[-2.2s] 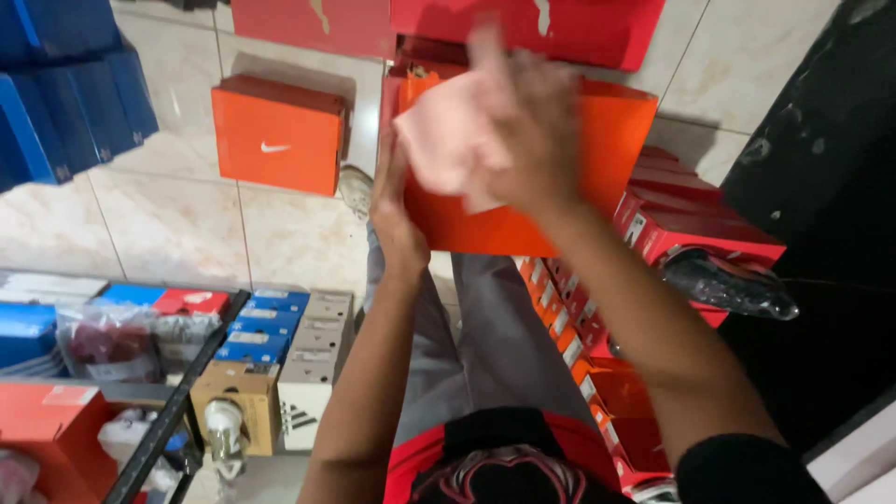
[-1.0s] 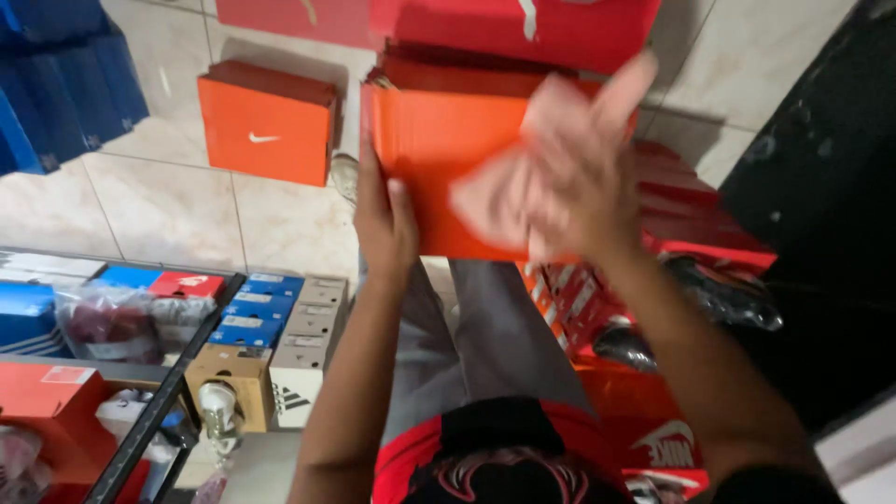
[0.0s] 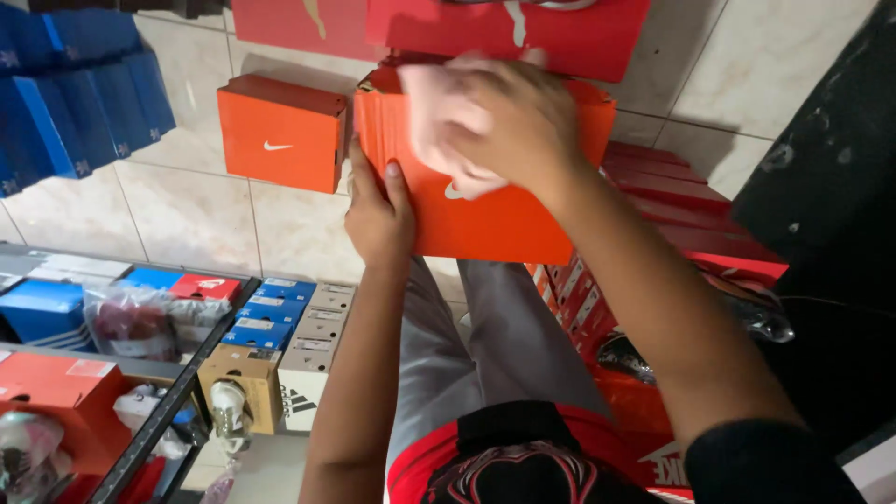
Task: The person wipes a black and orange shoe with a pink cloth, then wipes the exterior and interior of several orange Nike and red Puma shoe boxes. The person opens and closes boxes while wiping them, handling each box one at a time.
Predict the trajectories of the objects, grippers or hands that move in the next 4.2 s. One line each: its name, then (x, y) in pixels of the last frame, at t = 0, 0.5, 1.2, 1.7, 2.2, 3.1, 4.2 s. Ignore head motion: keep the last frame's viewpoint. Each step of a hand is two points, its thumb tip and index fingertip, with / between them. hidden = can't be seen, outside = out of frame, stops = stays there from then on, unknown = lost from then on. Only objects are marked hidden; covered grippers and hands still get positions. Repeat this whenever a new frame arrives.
pink cloth: (448, 123) (542, 122) (519, 111) (481, 192) (514, 202) (589, 140) (582, 149)
orange Nike shoe box: (483, 175) (478, 175) (485, 167) (477, 153) (478, 150) (473, 154) (491, 160)
left hand: (390, 168)/(352, 140) (390, 162)/(353, 133) (399, 160)/(364, 134) (391, 153)/(348, 120) (387, 149)/(347, 117) (396, 137)/(356, 105) (444, 170)/(405, 122)
right hand: (445, 129)/(456, 81) (539, 130)/(509, 81) (511, 120)/(498, 77) (457, 224)/(473, 174) (493, 228)/(525, 184) (587, 145)/(591, 138) (578, 163)/(610, 137)

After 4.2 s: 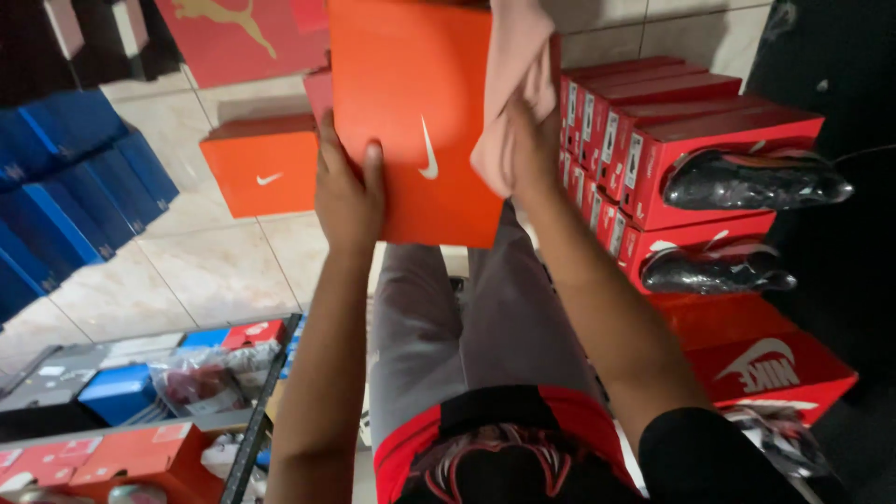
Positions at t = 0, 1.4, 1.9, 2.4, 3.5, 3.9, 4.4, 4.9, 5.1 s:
pink cloth: (512, 87) (430, 240) (559, 147) (411, 277) (238, 130) (291, 120) (249, 168) (295, 232) (237, 197)
orange Nike shoe box: (420, 126) (451, 124) (454, 126) (390, 193) (285, 177) (301, 172) (299, 181) (308, 179) (296, 176)
left hand: (374, 149)/(326, 116) (398, 140)/(350, 111) (391, 153)/(344, 115) (196, 295)/(199, 195) (173, 240)/(149, 183) (192, 245)/(165, 189) (201, 249)/(164, 197) (209, 253)/(183, 203) (195, 261)/(164, 204)
right hand: (510, 101)/(538, 65) (463, 222)/(434, 212) (580, 51)/(580, 46) (413, 321)/(416, 195) (274, 178)/(256, 91) (317, 169)/(302, 91) (249, 244)/(237, 180) (307, 224)/(280, 192) (246, 234)/(239, 165)

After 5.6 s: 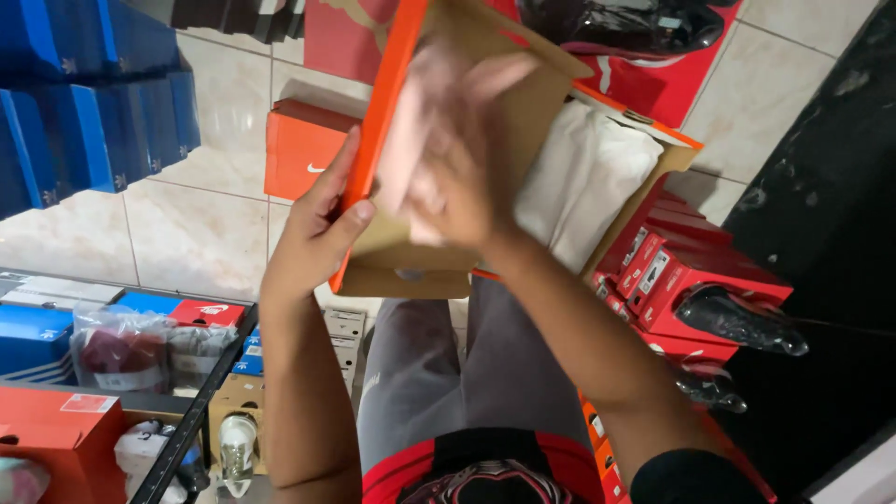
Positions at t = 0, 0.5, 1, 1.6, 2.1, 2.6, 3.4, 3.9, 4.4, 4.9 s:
pink cloth: (427, 126) outside (590, 125) (497, 230) (341, 240) (361, 204) (375, 190) (419, 93) (446, 120) (413, 154)
orange Nike shoe box: (504, 161) (680, 226) (514, 210) (293, 240) (229, 184) (269, 166) (270, 175) (290, 174) stops
red Puma shoe box with gold logo: (344, 34) (344, 34) (344, 34) (344, 34) (344, 34) (344, 34) (344, 34) (379, 46) (382, 59) (360, 91)
left hand: (369, 203)/(355, 135) (544, 302)/(544, 222) (444, 279)/(414, 268) (275, 274)/(262, 259) (201, 188)/(200, 173) (259, 157)/(246, 139) (263, 150)/(256, 136) (334, 35)/(320, 26) (329, 55)/(311, 28) (310, 104)/(287, 69)
right hand: (397, 195)/(412, 146) outside (589, 144)/(595, 105) (500, 235)/(501, 195) (339, 237)/(353, 218) (352, 198)/(367, 182) (373, 186)/(400, 182) (421, 92)/(439, 86) (448, 123)/(459, 109) (420, 157)/(423, 145)

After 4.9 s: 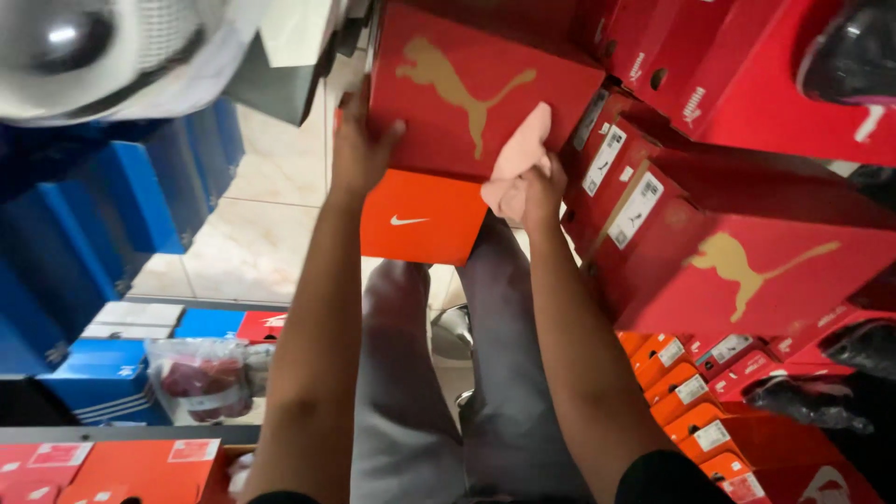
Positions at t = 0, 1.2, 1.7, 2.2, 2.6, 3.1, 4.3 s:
pink cloth: (518, 165) (691, 359) (723, 287) (782, 270) (667, 215) (646, 152) (816, 158)
red Puma shoe box with gold logo: (473, 98) outside (821, 411) outside outside outside outside
left hand: (401, 120)/(365, 75) (547, 353)/(503, 283) (537, 247)/(527, 218) (561, 235)/(513, 190) (541, 222)/(542, 195) (544, 242)/(548, 219) (527, 212)/(523, 169)
right hand: (529, 170)/(530, 152) (702, 376)/(713, 343) (726, 306)/(735, 262) (710, 309)/(789, 261) (583, 274)/(571, 234) (561, 171)/(575, 110) (807, 201)/(771, 128)

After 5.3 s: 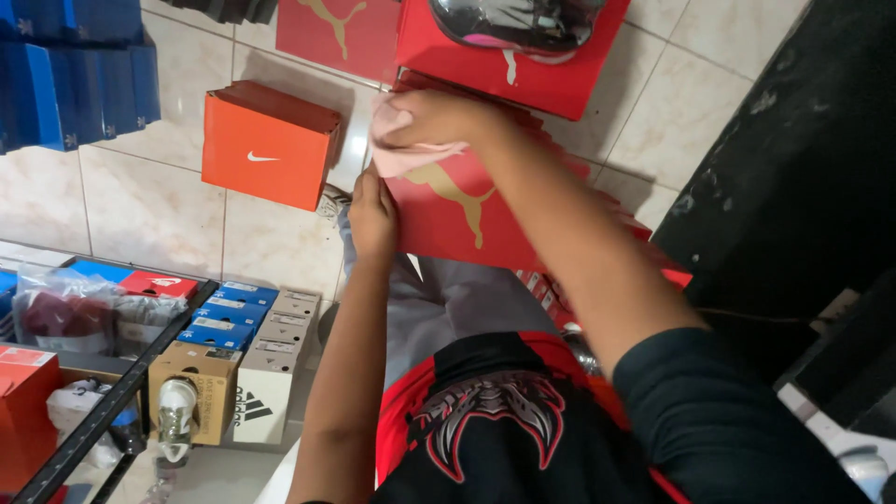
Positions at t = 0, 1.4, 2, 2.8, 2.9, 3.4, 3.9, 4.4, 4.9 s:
pink cloth: (403, 140) (409, 133) (495, 142) (475, 149) (493, 190) (479, 175) (473, 168) (477, 154) (473, 201)
red Puma shoe box with gold logo: (473, 199) (488, 198) (490, 196) (519, 199) (517, 192) (516, 188) (526, 189) (533, 193) (539, 187)
left hand: (376, 188)/(377, 169) (382, 181)/(381, 162) (391, 172)/(387, 146) (421, 171)/(422, 134) (418, 166)/(420, 130) (412, 160)/(413, 126) (420, 162)/(424, 126) (426, 166)/(433, 131) (435, 161)/(439, 128)
right hand: (383, 139)/(394, 131) (393, 139)/(400, 113) (482, 162)/(491, 128) (425, 173)/(456, 133) (449, 199)/(484, 168) (428, 193)/(471, 159) (427, 202)/(441, 169) (437, 187)/(434, 162) (436, 220)/(450, 176)

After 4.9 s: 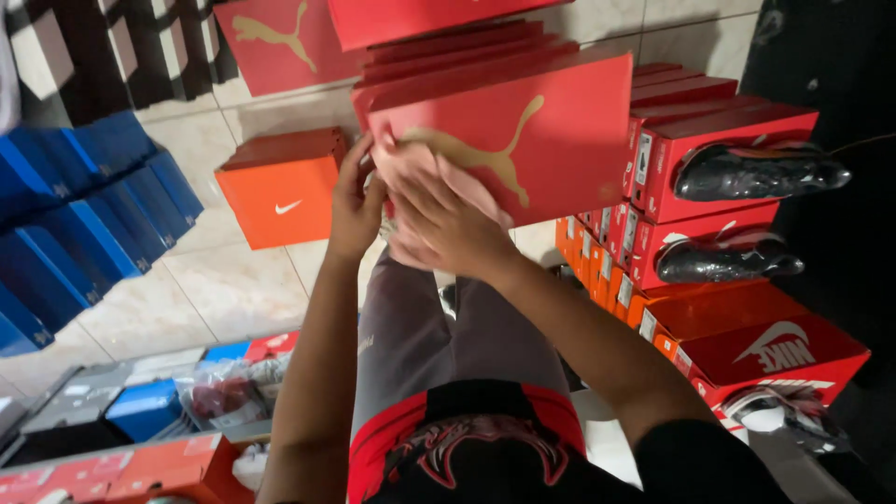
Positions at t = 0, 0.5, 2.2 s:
pink cloth: (434, 196) (459, 168) (570, 193)
red Puma shoe box with gold logo: (504, 147) (486, 155) (467, 169)
left hand: (377, 174)/(368, 139) (366, 175)/(355, 137) (399, 162)/(343, 147)
right hand: (405, 231)/(396, 183) (428, 208)/(435, 159) (565, 179)/(565, 175)

